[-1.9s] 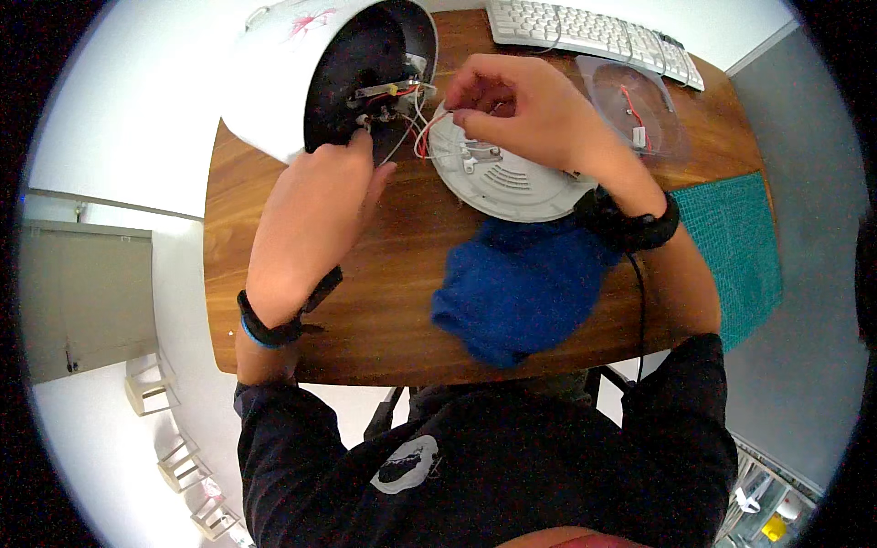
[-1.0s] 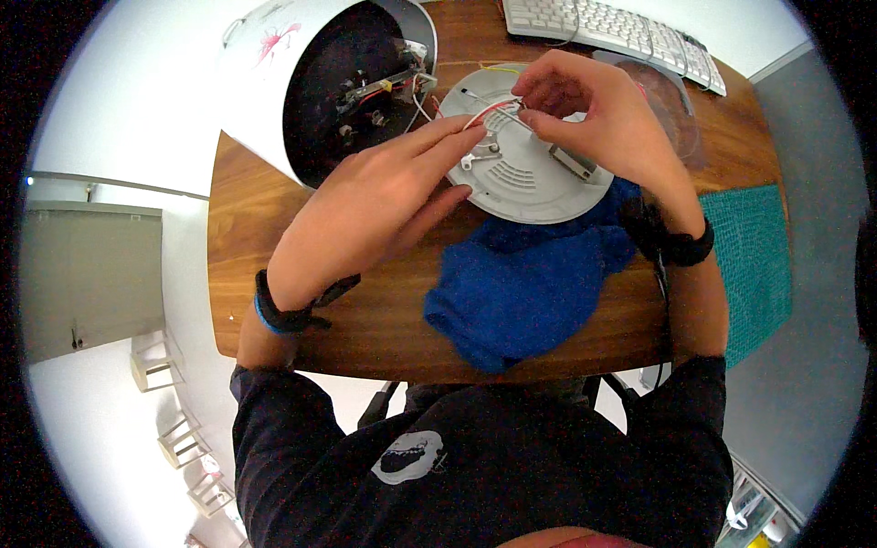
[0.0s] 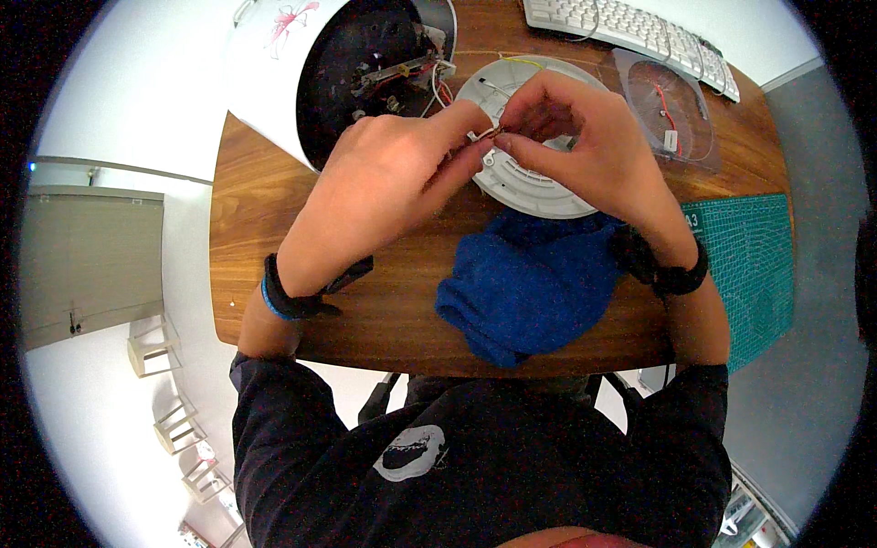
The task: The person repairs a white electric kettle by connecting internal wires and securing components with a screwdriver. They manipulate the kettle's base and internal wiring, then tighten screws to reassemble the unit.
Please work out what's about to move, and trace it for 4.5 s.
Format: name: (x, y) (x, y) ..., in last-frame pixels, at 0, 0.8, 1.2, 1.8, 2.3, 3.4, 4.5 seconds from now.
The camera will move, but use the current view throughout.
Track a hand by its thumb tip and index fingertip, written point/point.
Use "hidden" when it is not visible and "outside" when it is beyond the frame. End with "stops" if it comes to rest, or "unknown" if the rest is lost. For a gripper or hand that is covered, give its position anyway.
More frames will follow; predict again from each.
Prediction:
red and white wires: (485, 133) (493, 133) (490, 134) (506, 147) (488, 170) (479, 163) (479, 163)
left hand: (473, 152)/(471, 133) (477, 147)/(467, 129) (473, 144)/(462, 125) (474, 159)/(507, 122) (456, 168)/(508, 106) (427, 198)/(456, 119) (413, 157)/(421, 108)
right hand: (502, 144)/(512, 124) (497, 151)/(497, 127) (496, 156)/(493, 126) (635, 93)/(641, 87) (574, 121)/(566, 71) (553, 157)/(529, 98) (584, 157)/(549, 127)

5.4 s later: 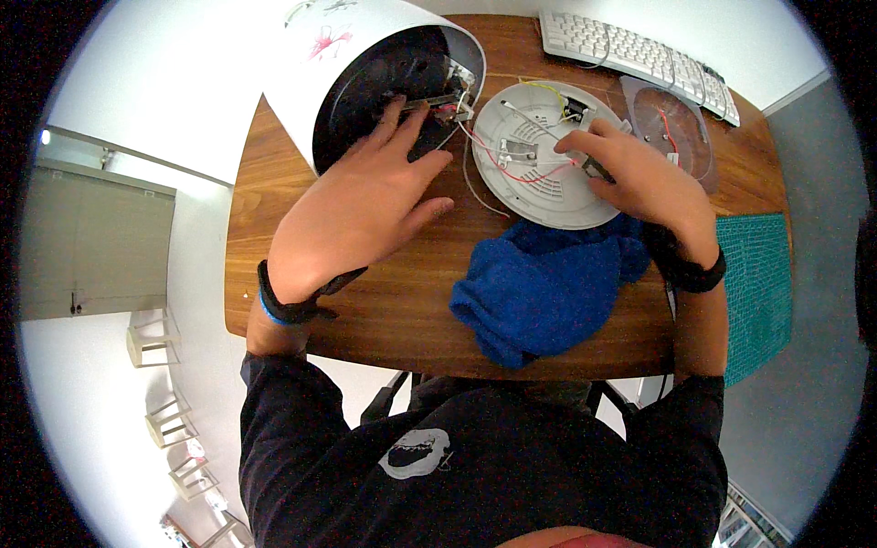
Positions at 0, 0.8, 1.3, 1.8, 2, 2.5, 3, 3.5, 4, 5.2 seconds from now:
white kettle body with pink flower print: (373, 78) (370, 78) (364, 81) (373, 92) (380, 86) (390, 80) (398, 70) (404, 56) (425, 61) (396, 59)
screwdriver with gray and white handle: (574, 155) (574, 156) (570, 139) (591, 121) (599, 132) (597, 135) (556, 90) (487, 42) (498, 43) (555, 138)
left hand: (435, 198)/(445, 153) (448, 174)/(459, 111) (436, 172)/(443, 121) (350, 95)/(361, 28) (368, 78)/(396, 10) (405, 66)/(405, 6) (371, 70)/outside (401, 54)/outside (418, 53)/outside (386, 49)/outside
right hand: (601, 178)/(566, 147) (583, 176)/(566, 153) (586, 157)/(573, 123) (601, 135)/(599, 97) (600, 141)/(601, 99) (594, 131)/(608, 92) (574, 102)/(584, 63) (510, 61)/(506, 21) (521, 53)/(523, 17) (558, 163)/(562, 133)

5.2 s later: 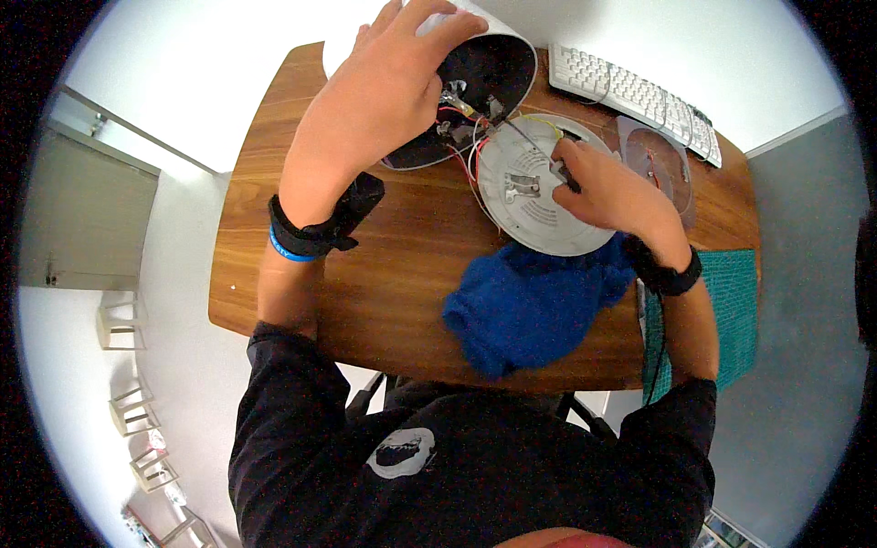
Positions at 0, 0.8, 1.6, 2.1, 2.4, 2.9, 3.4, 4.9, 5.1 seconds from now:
white kettle body with pink flower print: (432, 75) (406, 96) (435, 83) (429, 107) (428, 111) (453, 124) (423, 118) (506, 115) (498, 123)
round white plastic base cover: (548, 185) (578, 149) (624, 133) stops
screwdriver with gray and white handle: (558, 167) (584, 186) (524, 137) (537, 172) (536, 144) (563, 114) (450, 114) (519, 221) (508, 207)
left hand: (432, 66)/(486, 17) (366, 130)/(385, 40) (389, 155)/(334, 77) (374, 163)/(365, 57) (363, 173)/(330, 88) (426, 181)/(338, 72) (349, 161)/(316, 99) (429, 229)/(404, 153) (437, 212)/(413, 87)
right hand: (555, 189)/(561, 162) (581, 195)/(596, 182) (496, 141)/(502, 133) (527, 187)/(519, 164) (533, 159)/(522, 137) (571, 123)/(542, 108) (507, 121)/(456, 97) (545, 209)/(533, 197) (541, 198)/(524, 184)

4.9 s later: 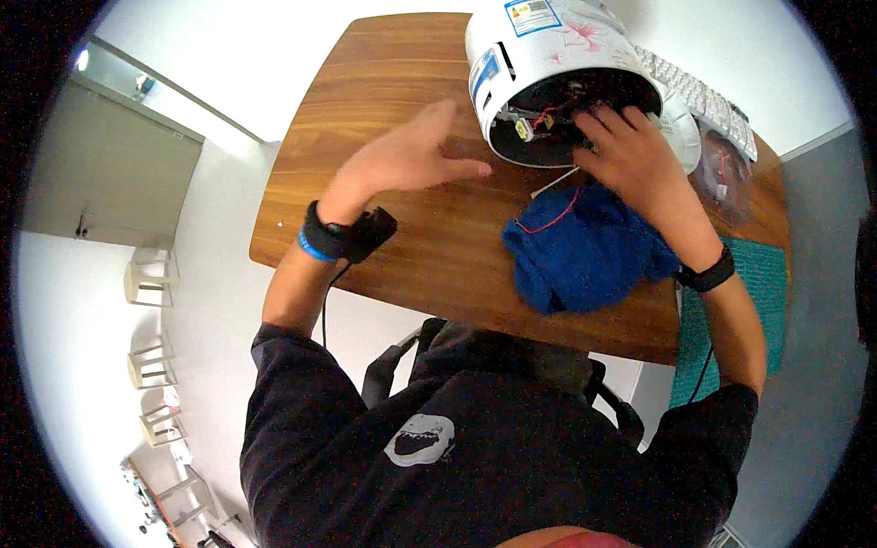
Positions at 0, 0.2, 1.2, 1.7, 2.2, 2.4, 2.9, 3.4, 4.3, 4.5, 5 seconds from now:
white kettle body with pink flower print: (559, 77) (555, 76) (553, 82) (544, 71) (553, 66) (547, 70) (549, 64) (545, 58) (553, 61) (545, 65) (544, 63)
screwdriver with gray and white handle: (570, 173) (560, 158) (590, 109) (583, 86) (565, 67) (561, 70) (566, 81) (571, 67) (566, 84) stops
left hand: (486, 173)/(464, 109) (503, 139)/(489, 33) (469, 85)/(517, 14) (466, 67)/outside (476, 64)/outside (467, 67)/outside (467, 61)/outside (465, 64)/outside (478, 52)/outside (465, 57)/outside (472, 47)/outside
right hand: (594, 162)/(582, 151) (590, 151)/(575, 138) (621, 133)/(601, 106) (599, 112)/(585, 85) (593, 95)/(586, 68) (593, 102)/(585, 76) (588, 103)/(573, 72) (591, 90)/(572, 47) (586, 90)/(577, 74) (580, 90)/(570, 74) (576, 92)/(568, 69)

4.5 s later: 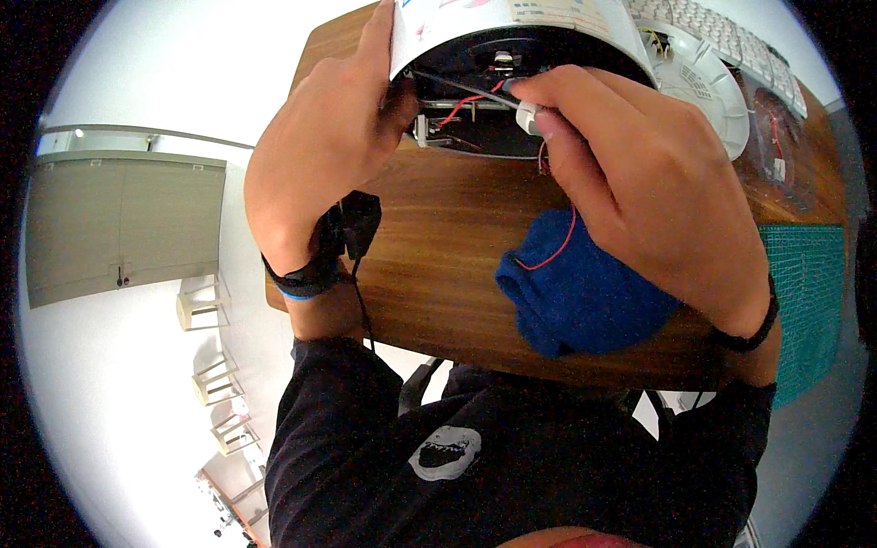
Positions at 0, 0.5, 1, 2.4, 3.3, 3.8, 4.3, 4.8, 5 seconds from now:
screwdriver with gray and white handle: (529, 116) (532, 109) (536, 108) (534, 88) (547, 93) (547, 95) (546, 100) (543, 92) (538, 93)
left hand: (405, 93)/(388, 4) (406, 80)/outside (420, 82)/outside (418, 87)/(411, 12) (430, 97)/outside (428, 98)/outside (428, 102)/outside (421, 104)/(404, 1) (418, 105)/(400, 5)
right hand: (558, 120)/(541, 96) (555, 120)/(538, 87) (562, 127)/(541, 81) (574, 91)/(597, 79) (585, 99)/(613, 104) (589, 113)/(613, 131) (587, 109)/(615, 129) (577, 107)/(598, 88) (575, 106)/(596, 85)

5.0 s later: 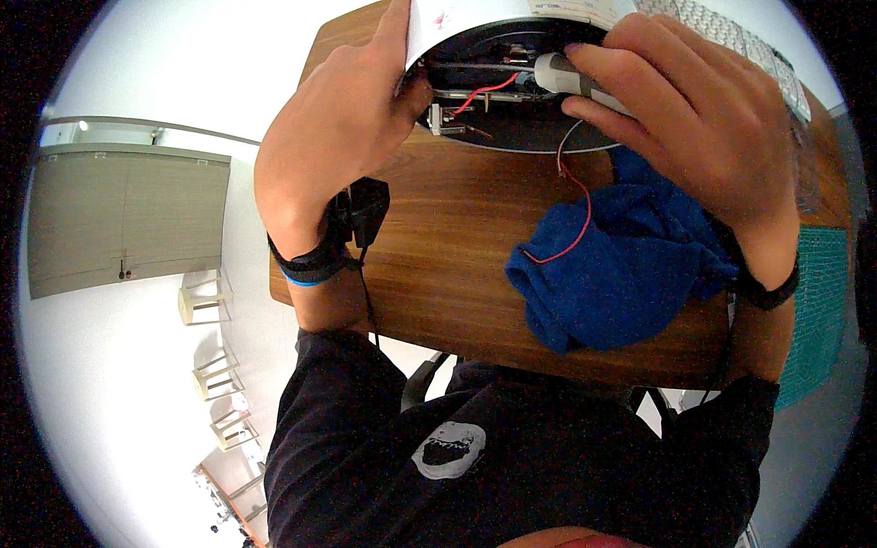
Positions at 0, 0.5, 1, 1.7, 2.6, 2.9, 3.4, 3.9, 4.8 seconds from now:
screwdriver with gray and white handle: (547, 71) (558, 69) (557, 77) (555, 80) (555, 81) (554, 79) (551, 78) (556, 96) (519, 172)
left hand: (421, 89)/outside (414, 86)/outside (417, 82)/outside (429, 75)/outside (440, 74)/outside (429, 71)/(426, 1) (429, 74)/(420, 7) (425, 70)/(425, 3) (428, 110)/(416, 4)
right hand: (585, 86)/(607, 64) (591, 81)/(607, 78) (607, 104)/(604, 88) (604, 104)/(604, 91) (596, 102)/(608, 95) (582, 95)/(612, 99) (593, 101)/(587, 78) (606, 120)/(595, 92) (544, 174)/(536, 158)

